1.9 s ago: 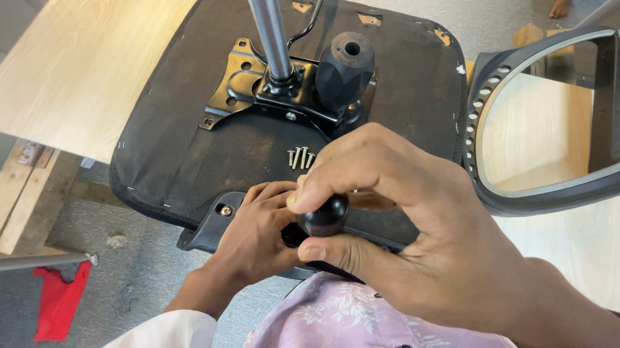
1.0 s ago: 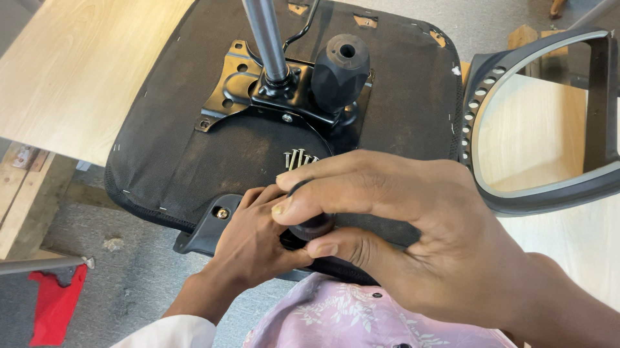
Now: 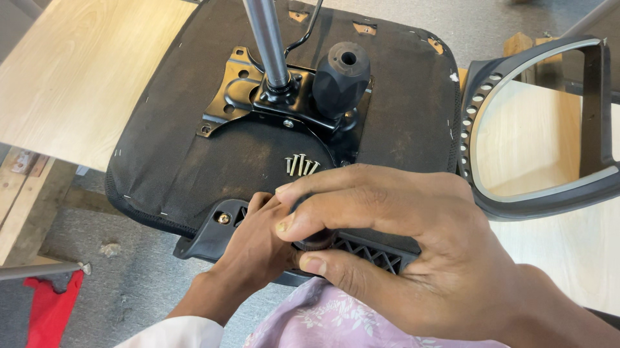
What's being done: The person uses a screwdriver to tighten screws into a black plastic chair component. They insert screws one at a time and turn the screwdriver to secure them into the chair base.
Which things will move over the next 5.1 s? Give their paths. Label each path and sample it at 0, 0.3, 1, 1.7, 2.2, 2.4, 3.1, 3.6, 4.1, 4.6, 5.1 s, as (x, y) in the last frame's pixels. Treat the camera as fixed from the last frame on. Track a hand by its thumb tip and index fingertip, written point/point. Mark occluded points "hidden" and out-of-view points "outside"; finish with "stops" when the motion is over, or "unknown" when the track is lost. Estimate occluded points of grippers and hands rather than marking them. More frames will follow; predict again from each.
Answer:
black stubby screwdriver: (313, 234) (317, 224) (318, 225) (313, 228) (308, 230) (305, 221) (343, 208) (345, 201) (343, 214) (341, 204) (317, 220)
left hand: (315, 261)/(318, 226) (318, 264)/(319, 220) (324, 281)/(314, 219) (330, 273)/(321, 209) (325, 283)/(319, 219) (329, 282)/(325, 215) (327, 284)/(313, 229) (332, 279)/(315, 224) (330, 278)/(314, 235) (316, 257)/(311, 244) (317, 259)/(315, 240)
right hand: (312, 263)/(296, 223) (324, 249)/(302, 201) (323, 246)/(298, 206) (321, 247)/(296, 208) (312, 251)/(289, 214) (319, 239)/(290, 198) (352, 232)/(339, 186) (360, 218)/(334, 177) (351, 233)/(338, 199) (346, 239)/(340, 188) (329, 243)/(309, 182)

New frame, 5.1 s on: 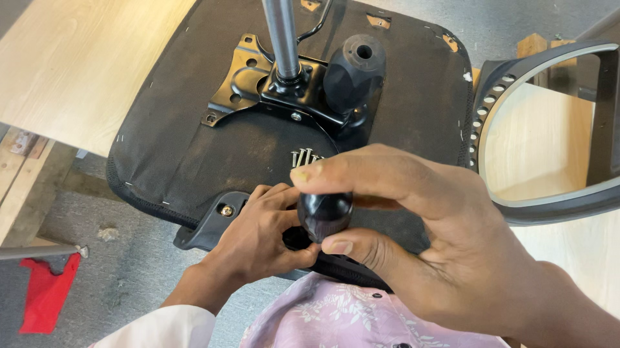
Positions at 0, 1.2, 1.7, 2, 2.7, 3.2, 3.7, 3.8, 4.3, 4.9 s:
black stubby screwdriver: (325, 213) (332, 222) (325, 220) (334, 209) (357, 237) (335, 218) (335, 245) (331, 233) (342, 244) (336, 247)
left hand: (315, 252)/(314, 233) (322, 260)/(312, 223) (313, 252)/(317, 219) (317, 251)/(317, 229) (316, 257)/(312, 215) (308, 255)/(303, 226) (321, 259)/(316, 226) (314, 259)/(320, 227) (321, 257)/(318, 232) (319, 249)/(316, 211)
right hand: (335, 238)/(318, 173) (325, 254)/(309, 211) (346, 249)/(313, 220) (342, 244)/(330, 220) (328, 283)/(332, 260) (352, 237)/(303, 206) (325, 274)/(297, 235) (329, 259)/(304, 208) (328, 280)/(316, 232) (361, 259)/(322, 219)

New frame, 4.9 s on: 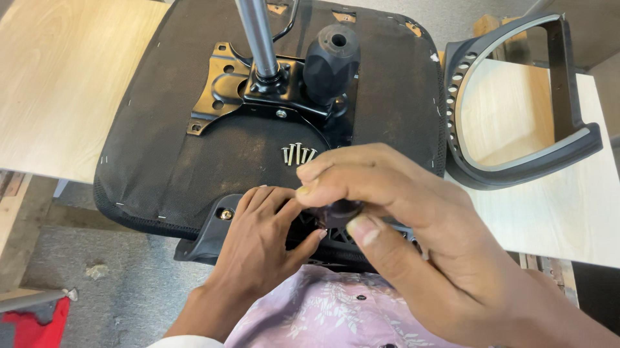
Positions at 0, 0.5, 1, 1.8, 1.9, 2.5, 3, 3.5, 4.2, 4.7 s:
black stubby screwdriver: (338, 213) (337, 199) (321, 219) (348, 209) (352, 192) (346, 209) (351, 213) (342, 208) (353, 217) (343, 203)
brass-colored screw: hidden (314, 236) (309, 234) (325, 233) (327, 232) (327, 235) (326, 234) (321, 230) (326, 232) (326, 233)
left hand: (318, 237)/(308, 202) (324, 261)/(312, 206) (318, 245)/(310, 200) (320, 237)/(318, 219) (321, 238)/(322, 224) (322, 239)/(319, 220) (323, 239)/(319, 224) (324, 237)/(323, 218) (325, 238)/(319, 225) (327, 240)/(320, 225)
right hand: (363, 221)/(320, 188) (348, 221)/(318, 167) (321, 242)/(303, 201) (349, 234)/(335, 179) (356, 222)/(349, 158) (351, 235)/(330, 186) (340, 246)/(330, 192) (351, 233)/(326, 188) (340, 248)/(337, 206) (352, 227)/(334, 175)

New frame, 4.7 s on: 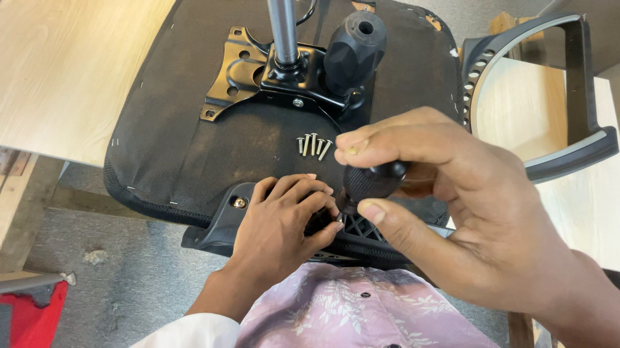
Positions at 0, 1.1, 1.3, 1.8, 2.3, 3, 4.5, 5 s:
black stubby screwdriver: (370, 182) (369, 178) (366, 174) (368, 180) (373, 181) (389, 171) (385, 159) (383, 175)
right hand: (377, 208)/(364, 151) (366, 217)/(367, 179) (376, 203)/(366, 148) (360, 209)/(352, 164) (377, 209)/(370, 156) (388, 199)/(394, 135) (391, 192)/(382, 121) (374, 211)/(371, 154)

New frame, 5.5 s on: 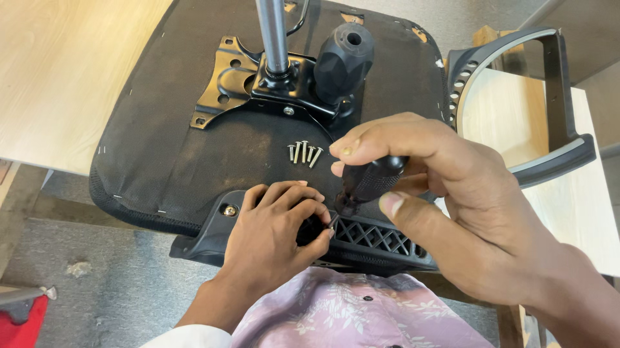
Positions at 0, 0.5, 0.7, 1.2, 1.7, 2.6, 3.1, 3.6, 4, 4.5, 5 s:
black stubby screwdriver: (371, 178) (365, 174) (376, 177) (372, 173) (350, 173) (360, 186) (365, 193) (374, 181) (372, 182) (356, 177) (367, 178)
left hand: (326, 236)/(318, 224) (326, 236)/(318, 225) (326, 234)/(318, 223) (329, 237)/(321, 223) (331, 259)/(319, 226) stops
right hand: (392, 198)/(360, 156) (383, 201)/(355, 150) (376, 217)/(372, 166) (386, 197)/(370, 159) (367, 200)/(340, 135) (373, 212)/(350, 162) (368, 219)/(352, 169) (367, 211)/(354, 165) (369, 217)/(357, 176) (363, 206)/(339, 145) (355, 213)/(356, 165)

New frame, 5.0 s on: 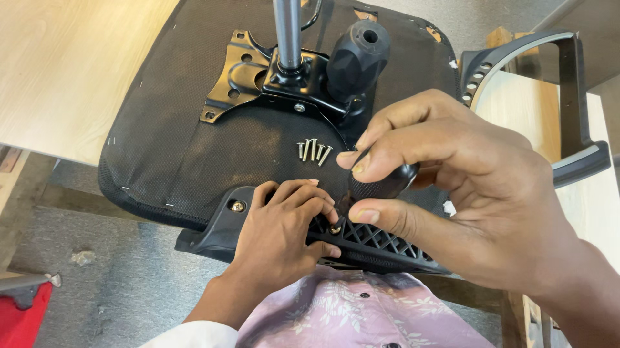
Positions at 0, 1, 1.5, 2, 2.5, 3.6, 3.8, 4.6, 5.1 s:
black stubby screwdriver: (378, 181) (371, 170) (378, 185) (377, 196) (368, 190) (382, 204) (377, 206) (387, 180) (396, 196)
brass-colored screw: (334, 229) (336, 229) (339, 232) (340, 231) (340, 232) (345, 227) stops
left hand: (336, 257)/(327, 227) (337, 259)/(327, 228) (337, 259)/(327, 230) (335, 256)/(327, 229) (338, 259)/(331, 227) (335, 259)/(332, 222) (334, 257)/(331, 217) (337, 236)/(332, 222) (340, 240)/(330, 224)
right hand: (364, 215)/(367, 168) (381, 200)/(356, 132) (370, 224)/(358, 167) (373, 233)/(365, 174) (377, 216)/(354, 165) (363, 256)/(360, 211) (365, 243)/(356, 206) (385, 213)/(377, 165) (371, 244)/(391, 167)

